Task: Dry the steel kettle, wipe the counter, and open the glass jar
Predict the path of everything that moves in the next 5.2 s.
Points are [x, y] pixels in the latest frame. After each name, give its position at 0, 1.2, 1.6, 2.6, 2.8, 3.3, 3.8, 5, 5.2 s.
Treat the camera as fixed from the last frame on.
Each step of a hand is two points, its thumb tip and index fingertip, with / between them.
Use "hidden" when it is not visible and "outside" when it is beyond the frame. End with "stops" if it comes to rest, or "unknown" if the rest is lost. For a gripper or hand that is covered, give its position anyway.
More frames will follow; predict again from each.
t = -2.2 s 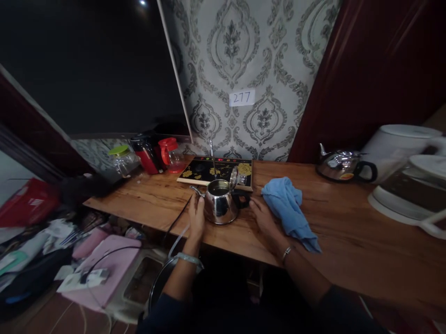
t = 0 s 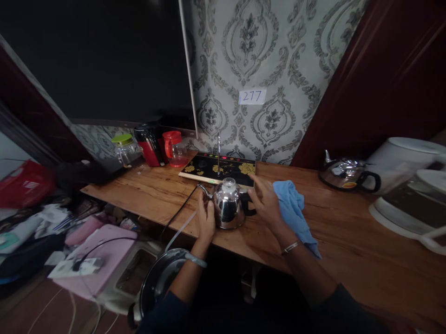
steel kettle with black handle: [229, 205] [231, 204] [231, 204] [231, 200] [235, 201] [257, 208] [260, 198] [260, 208] [260, 208]
blue cloth: [295, 212] [289, 225] [222, 241] [227, 231] [224, 229] [240, 224] [253, 227] [239, 229] [238, 230]
left hand: [209, 202]/[202, 191] [224, 222]/[220, 204] [208, 223]/[205, 214] [214, 223]/[206, 215] [206, 217]/[201, 212] [235, 203]/[228, 190] [257, 233]/[261, 220] [231, 206]/[230, 199] [229, 211]/[229, 202]
right hand: [250, 189]/[246, 175] [297, 220]/[298, 207] [259, 225]/[247, 205] [251, 200]/[254, 211] [253, 204]/[255, 214] [273, 213]/[271, 221] [280, 215]/[276, 220] [281, 215]/[280, 225] [282, 215]/[280, 224]

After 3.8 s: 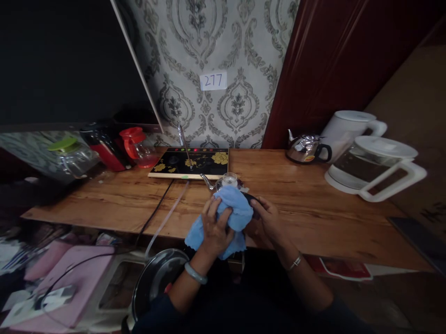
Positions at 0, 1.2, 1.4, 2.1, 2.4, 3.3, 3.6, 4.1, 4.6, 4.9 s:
steel kettle with black handle: [229, 187] [230, 198] [230, 197] [229, 190] [229, 194] [228, 197] [228, 198] [228, 198] [223, 200] [216, 194]
blue cloth: [226, 217] [215, 221] [215, 222] [229, 223] [222, 226] [295, 224] [288, 226] [285, 227] [277, 220] [238, 216]
left hand: [232, 222]/[233, 209] [205, 201]/[204, 193] [204, 206]/[203, 197] [226, 228]/[234, 217] [213, 224]/[209, 212] [246, 223]/[244, 207] [259, 225]/[254, 206] [257, 217]/[256, 211] [220, 210]/[218, 221] [216, 210]/[217, 223]
right hand: [250, 200]/[248, 205] [251, 200]/[252, 209] [251, 200]/[252, 209] [251, 201]/[249, 204] [252, 201]/[252, 207] [315, 207]/[315, 203] [305, 207]/[305, 204] [301, 207]/[302, 203] [293, 197]/[290, 191] [251, 188]/[259, 166]

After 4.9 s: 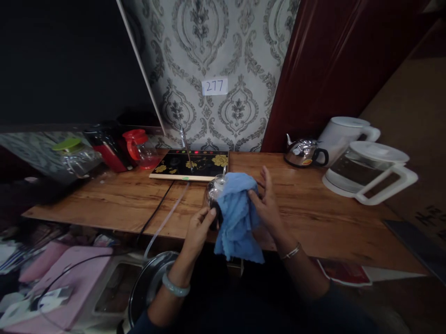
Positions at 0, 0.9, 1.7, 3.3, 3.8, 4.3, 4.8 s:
blue cloth: [238, 216] [243, 214] [241, 223] hidden [233, 231] [235, 251] [196, 247]
left hand: [216, 209]/[217, 223] [214, 210]/[217, 224] [213, 210]/[217, 225] [222, 221]/[204, 199] [223, 222]/[205, 198] [212, 232]/[210, 220] [204, 240]/[196, 217]
right hand: [251, 189]/[259, 168] [241, 177]/[236, 175] [240, 186]/[234, 184] unknown

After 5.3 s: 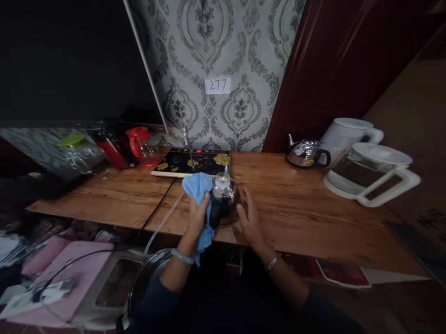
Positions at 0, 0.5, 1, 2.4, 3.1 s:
blue cloth: [200, 206] [199, 204] [200, 207] [197, 219] [198, 218]
left hand: [203, 192]/[198, 182] [208, 174]/[214, 178] [208, 179]/[211, 178] [198, 206]/[196, 203] [199, 205]/[197, 201]
right hand: [239, 205]/[243, 186] [235, 208]/[240, 190] [235, 208]/[240, 190] [214, 223]/[210, 215] [237, 206]/[238, 215]

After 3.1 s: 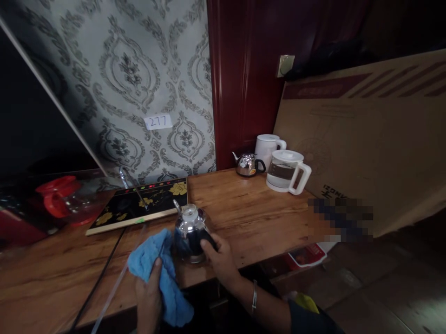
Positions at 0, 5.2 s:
steel kettle with black handle: [192, 236] [227, 169]
right hand: [200, 242]/[204, 250] [211, 215]/[206, 214]

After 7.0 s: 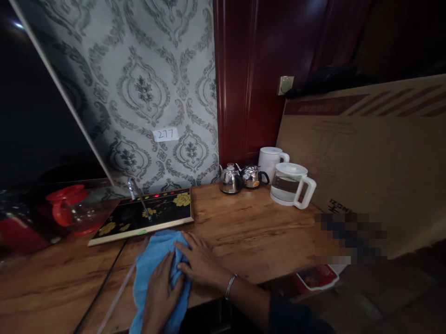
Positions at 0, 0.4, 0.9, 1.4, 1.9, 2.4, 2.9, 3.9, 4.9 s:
blue cloth: [160, 274] [161, 277] [165, 273] [174, 274] [170, 268] [164, 270] [215, 236] [212, 224] [211, 195]
left hand: [178, 271]/[174, 254] [164, 271]/[161, 257] [177, 279]/[176, 261] [180, 297]/[179, 274] [166, 285]/[169, 259] [151, 284]/[148, 266] [162, 272]/[160, 261] [170, 272]/[168, 259] [168, 290]/[166, 272]
right hand: [177, 269]/[173, 246] [167, 275]/[166, 253] [178, 268]/[177, 261] [190, 269]/[188, 265] [181, 256]/[176, 248] [158, 284]/[159, 263] [219, 235]/[216, 225] [210, 226]/[208, 217] [197, 197]/[196, 193]

